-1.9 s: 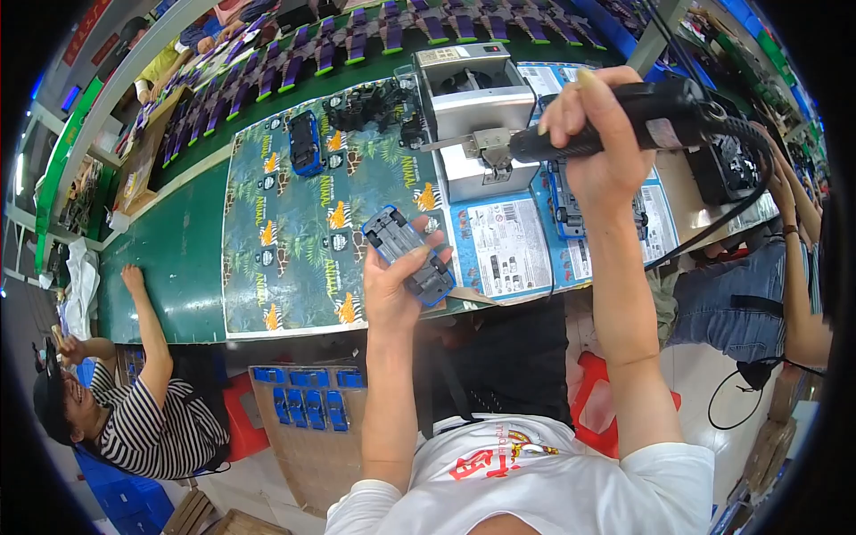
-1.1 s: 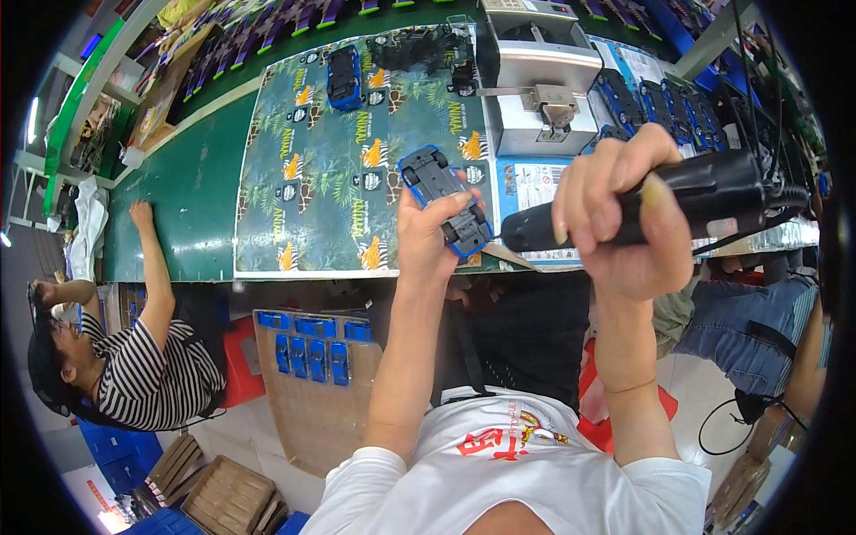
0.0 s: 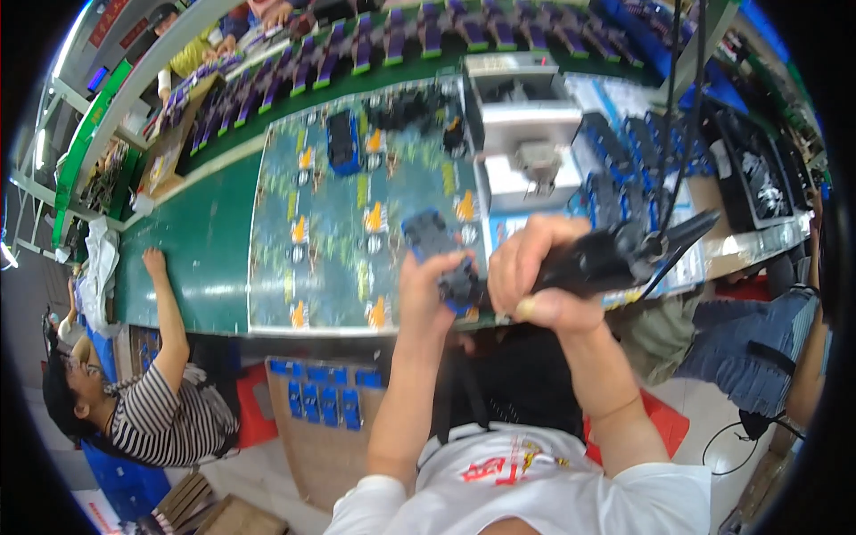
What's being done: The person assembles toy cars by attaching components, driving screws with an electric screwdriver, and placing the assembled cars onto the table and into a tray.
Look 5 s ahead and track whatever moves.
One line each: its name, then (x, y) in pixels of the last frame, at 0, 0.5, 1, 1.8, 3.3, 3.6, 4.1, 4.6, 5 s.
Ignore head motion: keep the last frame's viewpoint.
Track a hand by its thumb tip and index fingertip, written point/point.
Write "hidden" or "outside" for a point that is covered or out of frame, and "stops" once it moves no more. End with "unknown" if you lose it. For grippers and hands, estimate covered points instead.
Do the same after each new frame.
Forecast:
black electric screwdriver: (582, 267) (598, 315) (624, 307) (593, 298) (715, 299) (693, 181) (598, 105) (620, 224) (594, 225)
blue toy car: (443, 262) (449, 317) (390, 320) (136, 298) stops
blue toy car: (601, 201) (601, 201) (601, 201) (601, 201) (507, 268) (452, 271) (463, 276) (478, 281) (481, 279)
left hand: (456, 256)/(445, 232) (385, 239)/(443, 226) (356, 237)/(426, 217) (262, 283)/(220, 265) (509, 262)/(495, 232) (446, 258)/(453, 238) (463, 255)/(465, 245) (488, 258)/(484, 239) (494, 258)/(488, 239)
right hand: (521, 309)/(529, 279) (543, 362)/(541, 313) (619, 334)/(609, 292) (593, 307)/(589, 277) (701, 303)/(701, 289) (682, 149)/(681, 142) (528, 98)/(552, 112) (645, 213)/(619, 196) (570, 210)/(571, 200)

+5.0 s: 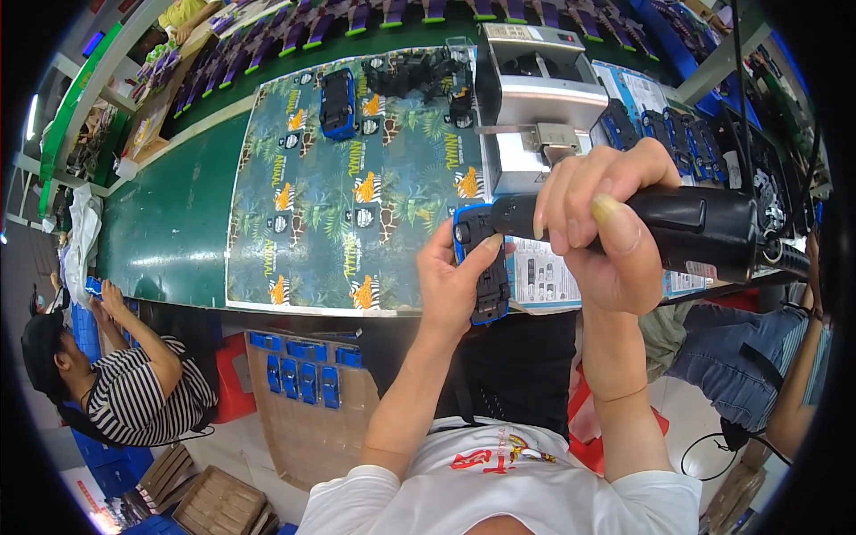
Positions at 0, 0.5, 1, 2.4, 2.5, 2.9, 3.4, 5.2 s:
black electric screwdriver: (635, 225) (622, 226) (720, 234) (617, 278) (615, 270) (619, 274) (641, 326) (733, 382)
blue toy car: (481, 263) (499, 257) (499, 275) (498, 290) (504, 287) (533, 279) (499, 312) (69, 374)
blue toy car: (656, 213) (656, 213) (656, 213) (656, 213) (656, 213) (656, 213) (656, 213) (632, 242)
left hand: (496, 240)/(490, 218) (496, 243)/(491, 223) (444, 215)/(443, 201) (473, 234)/(453, 195) (477, 233)/(455, 193) (480, 231)/(463, 196) (399, 195)/(471, 192) (632, 240)/(605, 212)
right hand: (611, 203)/(610, 191) (584, 227)/(585, 201) (745, 230)/(712, 194) (560, 290)/(575, 272) (582, 284)/(578, 262) (576, 298)/(575, 261) (636, 357)/(616, 303) (700, 426)/(705, 379)

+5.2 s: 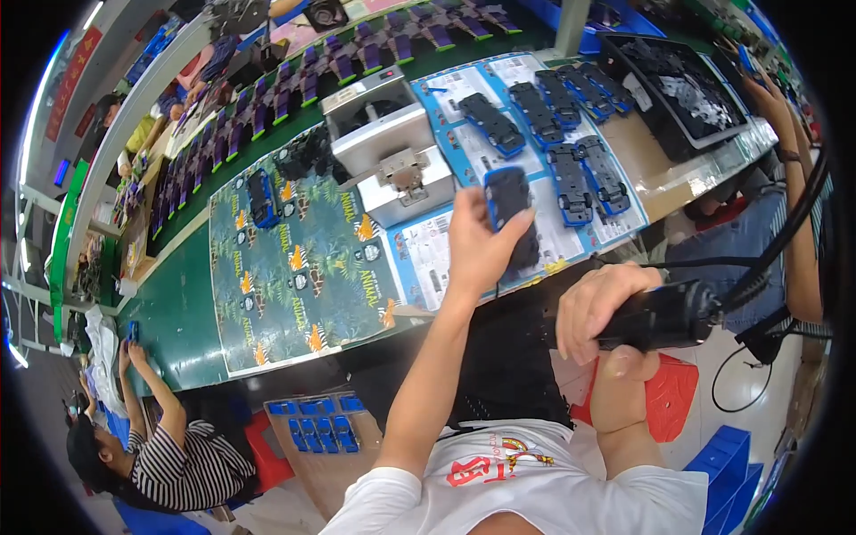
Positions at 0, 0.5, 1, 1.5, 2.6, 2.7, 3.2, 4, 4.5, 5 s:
black electric screwdriver: (645, 318) (432, 126) (409, 139) (404, 229) (453, 151) (443, 129) (406, 135) (395, 274) (394, 275) (402, 290)
blue toy car: (512, 218) (326, 285) (325, 300) (318, 310) (302, 292) (310, 291) (309, 288) (298, 292) (300, 288) (309, 296)
left hand: (523, 215)/(492, 200) (377, 255)/(385, 251) (404, 259)/(403, 243) (407, 263)/(405, 250) (348, 262)/(343, 235) (370, 267)/(358, 238) (376, 264)/(365, 242) (369, 265)/(366, 245) (367, 261)/(364, 243) (311, 256)/(358, 239)
right hand: (603, 383)/(602, 326) (353, 138)/(374, 141) (369, 117)/(381, 132) (351, 230)/(376, 213) (412, 128)/(423, 123) (378, 125)/(398, 117) (348, 128)/(373, 147) (356, 309)/(379, 285) (356, 317)/(372, 285) (364, 332)/(373, 296)

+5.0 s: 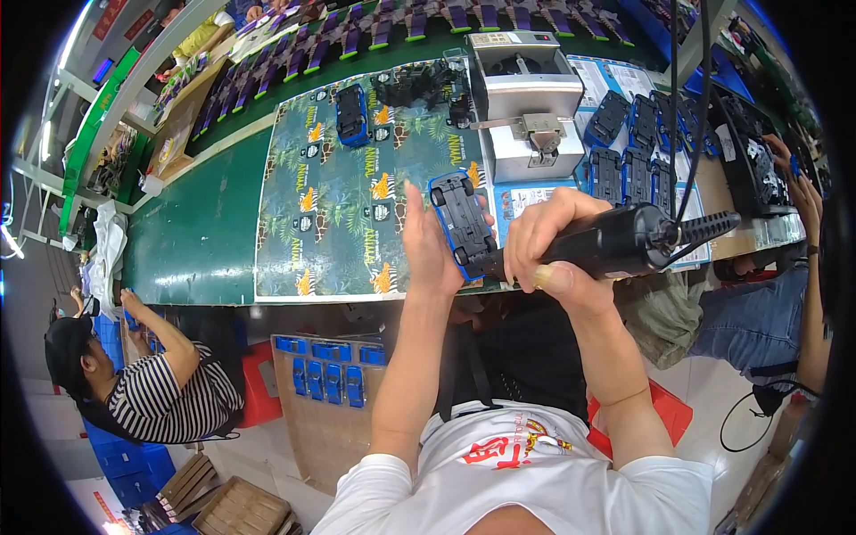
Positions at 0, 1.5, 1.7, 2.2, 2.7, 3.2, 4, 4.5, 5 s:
black electric screwdriver: (588, 245) (736, 291) (736, 282) (680, 127) (594, 78) (636, 187) (618, 206) (679, 164) (596, 77)
blue toy car: (463, 225) (185, 221) stops
blue toy car: (605, 177) (605, 177) (608, 194) (501, 238) (506, 241) (508, 248) (515, 253) (485, 229) (471, 212)
left hand: (410, 188)/(465, 185) (613, 199)/(582, 164) (610, 215)/(588, 178) (490, 212)/(498, 212) (511, 221)/(511, 213) (513, 223)/(512, 210) (523, 232)/(516, 214) (477, 205)/(474, 191) (473, 216)/(455, 182)
right hand: (541, 279)/(539, 243) (728, 311)/(718, 277) (729, 298)/(725, 269) (642, 91)/(642, 95) (537, 64)/(550, 87) (634, 164)/(610, 158) (582, 218)/(584, 189) (673, 137)/(656, 134) (525, 66)/(545, 87)

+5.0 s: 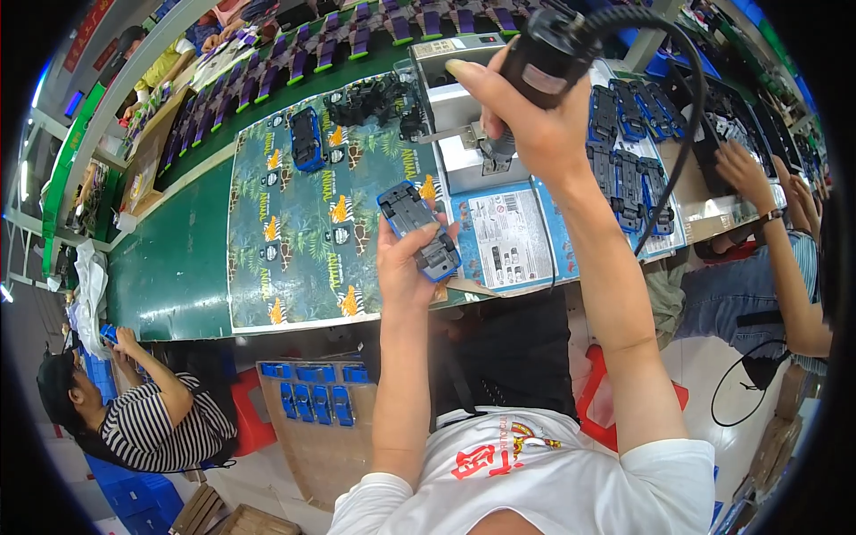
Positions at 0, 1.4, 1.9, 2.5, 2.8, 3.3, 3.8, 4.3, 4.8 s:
black electric screwdriver: (535, 78) (544, 237) (576, 249) (640, 261) (638, 260) (702, 312) (693, 284) (635, 255) (625, 244)
blue toy car: (419, 231) (405, 226) (403, 248) (245, 277) (149, 291) stops
blue toy car: (601, 181) (601, 181) (601, 181) (601, 181) (601, 181) (601, 181) (534, 231) (458, 274) (458, 269)
left hand: (432, 230)/(412, 197) (435, 227)/(420, 199) (364, 209)/(418, 198) (325, 288)/(297, 223) (315, 275)/(284, 249) (611, 195)/(578, 163) (548, 230)/(527, 202) (459, 240)/(469, 235) (437, 226)/(472, 236)
right hand: (457, 76)/(482, 95) (453, 281)/(476, 248) (530, 293)/(521, 244) (655, 281)/(634, 247) (645, 280)/(628, 249) (698, 348)/(691, 308) (716, 305)/(696, 272) (650, 278)/(630, 240) (627, 252)/(613, 222)

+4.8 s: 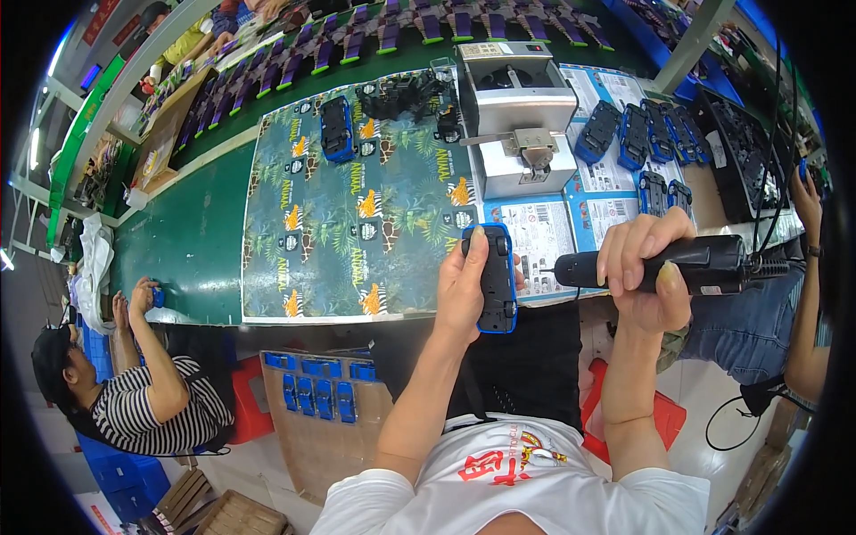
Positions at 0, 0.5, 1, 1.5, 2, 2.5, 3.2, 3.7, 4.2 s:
black electric screwdriver: (655, 266) (646, 255) (620, 207) (621, 192) stops
blue toy car: (491, 278) (532, 288) (547, 277) (553, 254) (537, 264) (496, 348) (501, 371) stops
left hand: (472, 233)/(503, 246) (500, 256)/(511, 262) (518, 268)/(509, 257) (538, 273)/(516, 256) (540, 285)/(518, 266) (520, 370)/(506, 355) (527, 409)/(515, 375) stops
right hand: (666, 275)/(652, 245) (650, 255)/(642, 239) (576, 216)/(610, 166) (501, 296)/(559, 228) (511, 304)/(535, 267) (506, 365)/(509, 356) (519, 396)/(519, 384) (520, 393)/(520, 381) (519, 403)/(521, 383)

